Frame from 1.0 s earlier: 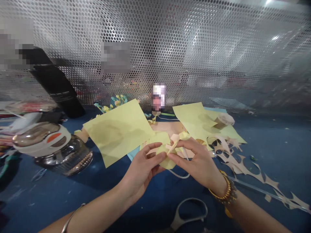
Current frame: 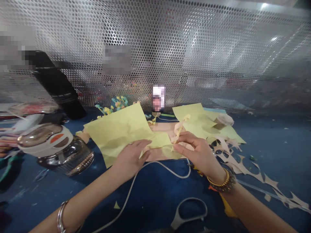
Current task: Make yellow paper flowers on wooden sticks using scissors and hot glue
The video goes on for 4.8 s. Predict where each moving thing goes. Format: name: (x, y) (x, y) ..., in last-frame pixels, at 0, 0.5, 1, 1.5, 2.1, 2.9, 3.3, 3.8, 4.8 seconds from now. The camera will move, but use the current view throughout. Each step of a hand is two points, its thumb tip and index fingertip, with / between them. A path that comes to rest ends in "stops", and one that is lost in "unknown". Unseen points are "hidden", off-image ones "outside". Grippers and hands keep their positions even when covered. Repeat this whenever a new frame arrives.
yellow and peach paper flower with round yellow base: (176, 137) (171, 143) (170, 146) (172, 146) (167, 147) (163, 145) (163, 145) (159, 146) (166, 154)
left hand: (152, 151)/(154, 143) (156, 146)/(160, 140) (159, 152)/(159, 141) (161, 153)/(162, 143) (164, 156)/(165, 157) (161, 155)/(161, 156) (159, 156)/(160, 157) (159, 157)/(159, 158) (165, 165)/(165, 165)
right hand: (174, 145)/(175, 145) (169, 149)/(168, 148) (168, 151)/(167, 152) (170, 151)/(168, 151) (171, 152)/(168, 147) (217, 155)/(211, 152) (219, 157)/(214, 151) (197, 157)/(192, 156) (166, 160)/(165, 158)

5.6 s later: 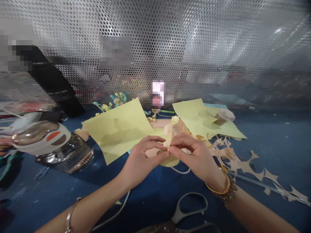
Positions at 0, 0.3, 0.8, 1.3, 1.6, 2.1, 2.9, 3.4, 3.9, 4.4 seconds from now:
yellow and peach paper flower with round yellow base: (170, 142) (170, 136) (169, 136) (166, 134) (168, 136) (170, 137) (170, 137) (164, 130) (164, 131) (167, 138)
left hand: (169, 152)/(168, 151) (167, 145)/(168, 145) (166, 144)/(166, 144) (164, 142)/(165, 142) (165, 144)/(165, 144) (166, 146)/(167, 145) (167, 146)/(167, 147) (163, 138)/(164, 137) (165, 139)/(164, 139) (166, 143)/(167, 140)
right hand: (170, 148)/(170, 148) (170, 142)/(168, 139) (168, 141)/(166, 140) (170, 139)/(165, 137) (168, 142)/(167, 137) (169, 141)/(168, 141) (169, 141)/(168, 139) (172, 136)/(168, 132) (167, 141)/(167, 132) (167, 145)/(168, 136)

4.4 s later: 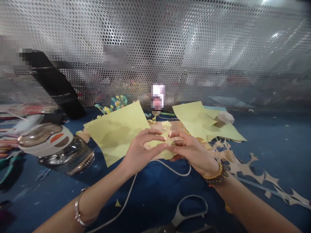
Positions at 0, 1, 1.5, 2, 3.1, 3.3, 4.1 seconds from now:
right hand: (167, 146)/(168, 138) (166, 153)/(165, 151) (165, 152)/(164, 152) (165, 151)/(164, 152) (165, 150)/(165, 151) (165, 150)/(165, 151) (169, 143)/(167, 141)

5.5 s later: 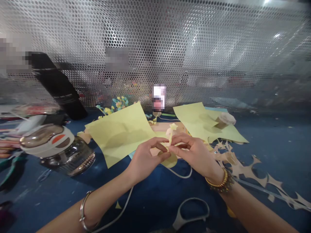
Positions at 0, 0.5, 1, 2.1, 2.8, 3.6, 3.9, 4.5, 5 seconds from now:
yellow and peach paper flower with round yellow base: (170, 145) (173, 141) (171, 143) (176, 142) (168, 170) (165, 171) (164, 173) (164, 177) (167, 171)
left hand: (169, 153)/(168, 142) (164, 140)/(164, 134) (163, 142)/(166, 141) (149, 149)/(150, 144) (165, 177)/(166, 173) (161, 173)/(162, 176) (161, 176)/(161, 179) (161, 178)/(161, 181) (163, 179)/(162, 178)
right hand: (169, 147)/(170, 148) (173, 143)/(174, 143) (173, 144)/(174, 145) (176, 146)/(177, 146) (169, 170)/(171, 172) (165, 173)/(168, 174) (165, 174)/(165, 174) (165, 176)/(164, 176) (168, 173)/(170, 173)

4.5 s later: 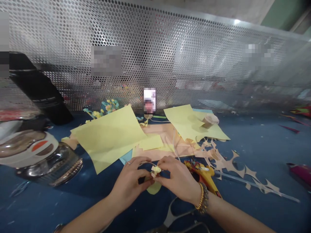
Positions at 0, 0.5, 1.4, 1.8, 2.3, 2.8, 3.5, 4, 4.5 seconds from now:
yellow and peach paper flower with round yellow base: (155, 177) (157, 171) (151, 164) (154, 167) (154, 167) (155, 168) (160, 167) (159, 161) (159, 157)
left hand: (152, 179)/(152, 182) (154, 179)/(153, 179) (151, 169)/(151, 172) (153, 172)/(153, 175) (153, 173)/(154, 176) (154, 174)/(155, 177) (157, 173)/(159, 175) (157, 167)/(159, 169) (157, 164)/(158, 167)
right hand: (156, 176)/(155, 177) (158, 173)/(160, 173) (158, 170)/(155, 164) (158, 173)/(156, 162) (158, 173)/(156, 164) (157, 172)/(156, 163) (158, 168)/(159, 162) (158, 162)/(161, 158) (158, 159)/(161, 158)

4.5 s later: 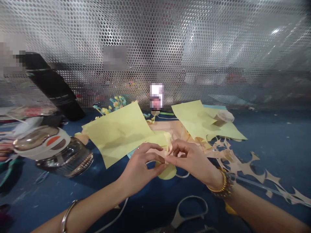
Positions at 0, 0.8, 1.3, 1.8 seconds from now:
yellow and peach paper flower with round yellow base: (167, 156) (173, 143) (170, 139) (153, 129)
large yellow paper sheet: (118, 133) (118, 133) (116, 130) (112, 116)
left hand: (165, 163)/(165, 166) (144, 144)/(145, 138) (140, 140)/(141, 142) (121, 122)/(119, 119)
right hand: (166, 158)/(169, 158) (171, 145)/(174, 147) (168, 141)/(171, 142) (153, 131)/(154, 131)

